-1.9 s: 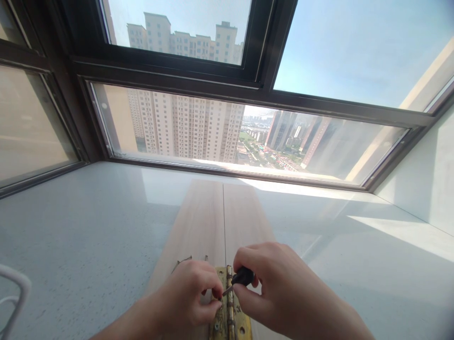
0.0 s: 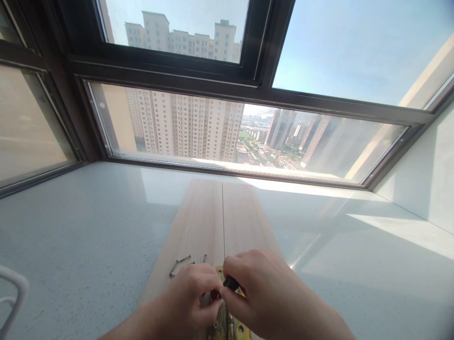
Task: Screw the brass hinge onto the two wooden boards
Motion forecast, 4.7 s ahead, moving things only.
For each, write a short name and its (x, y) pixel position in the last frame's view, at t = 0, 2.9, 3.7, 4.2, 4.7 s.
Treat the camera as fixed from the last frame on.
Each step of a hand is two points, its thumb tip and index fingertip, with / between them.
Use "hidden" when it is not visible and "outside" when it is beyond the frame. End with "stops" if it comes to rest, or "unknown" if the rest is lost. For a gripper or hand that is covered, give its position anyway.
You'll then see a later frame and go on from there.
left hand: (215, 305)/(210, 310) (218, 295)/(216, 301) unknown
right hand: (231, 292)/(242, 297) (195, 255)/(211, 287) (199, 276)/(216, 291) (214, 262)/(226, 301) (200, 262)/(200, 281)

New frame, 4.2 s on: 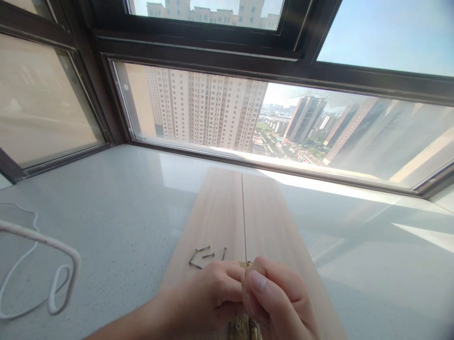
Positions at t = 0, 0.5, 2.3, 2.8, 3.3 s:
left hand: (248, 306)/(256, 331) (238, 300)/(249, 323) unknown
right hand: (251, 271)/(263, 319) (236, 269)/(233, 290) (244, 254)/(245, 293) (241, 249)/(256, 301) (235, 251)/(254, 301)

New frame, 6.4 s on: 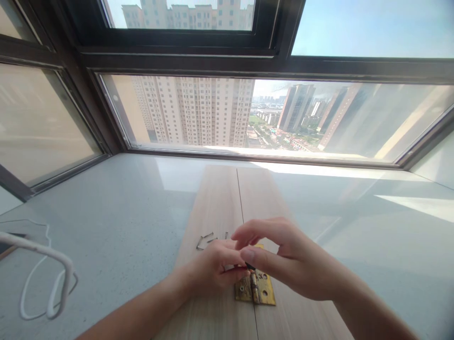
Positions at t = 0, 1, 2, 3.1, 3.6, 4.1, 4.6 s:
right hand: (241, 250)/(234, 250) (233, 230)/(236, 255) (226, 228)/(244, 259) (226, 235)/(236, 253) (227, 231)/(241, 254) (231, 234)/(244, 258) (228, 239)/(243, 263)

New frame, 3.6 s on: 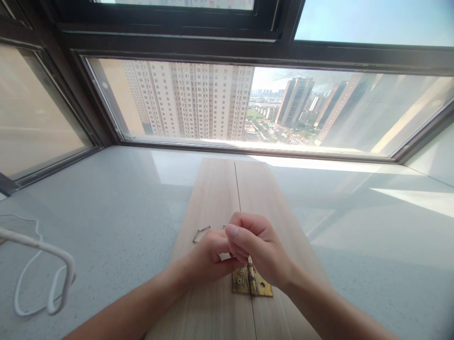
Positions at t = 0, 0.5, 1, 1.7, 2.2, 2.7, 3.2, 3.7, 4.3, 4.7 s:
left hand: (238, 258)/(239, 266) (242, 260)/(243, 264) (242, 259)/(246, 266) (240, 258)/(243, 267) (239, 256)/(244, 270) (242, 258)/(238, 272) (241, 259)/(238, 270) (241, 261)/(241, 268) (243, 263)/(243, 267) (239, 262)/(239, 276)
right hand: (225, 225)/(240, 249) (230, 228)/(243, 253) (226, 234)/(242, 259) (231, 225)/(245, 254) (231, 224)/(243, 253) (231, 223)/(238, 251) (231, 225)/(244, 256) (234, 225)/(247, 253) (228, 233)/(238, 262) (227, 229)/(239, 256)

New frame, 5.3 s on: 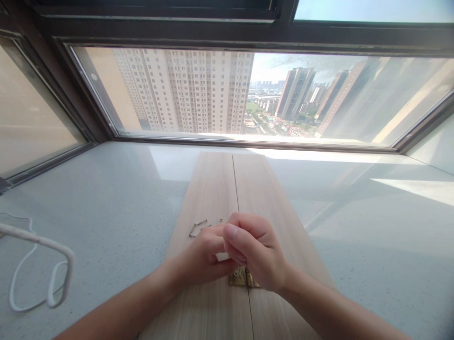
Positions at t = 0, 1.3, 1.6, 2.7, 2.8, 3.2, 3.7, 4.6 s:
left hand: (235, 256)/(238, 262) (235, 251)/(237, 264) (237, 252)/(238, 261) (235, 253)/(237, 262) (235, 254)/(240, 258) (232, 252)/(230, 265) (237, 254)/(230, 265) (236, 254)/(229, 269)
right hand: (224, 226)/(238, 255) (218, 225)/(239, 252) (220, 226)/(240, 257) (221, 215)/(236, 246) (218, 221)/(235, 251) (221, 213)/(232, 241) (220, 216)/(232, 247) (222, 213)/(234, 243)

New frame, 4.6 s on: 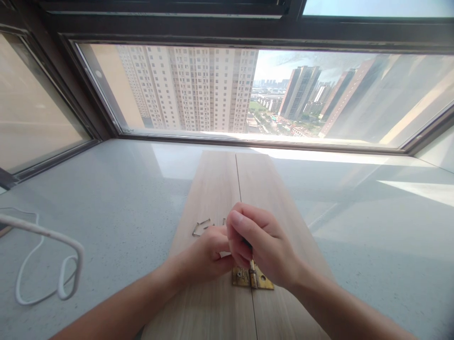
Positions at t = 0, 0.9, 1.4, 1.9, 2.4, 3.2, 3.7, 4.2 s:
right hand: (229, 213)/(241, 244) (232, 212)/(243, 251) (230, 218)/(241, 252) (230, 217)/(238, 247) (227, 221)/(239, 250) (224, 221)/(234, 244) (227, 214)/(232, 241) (230, 211)/(232, 235)

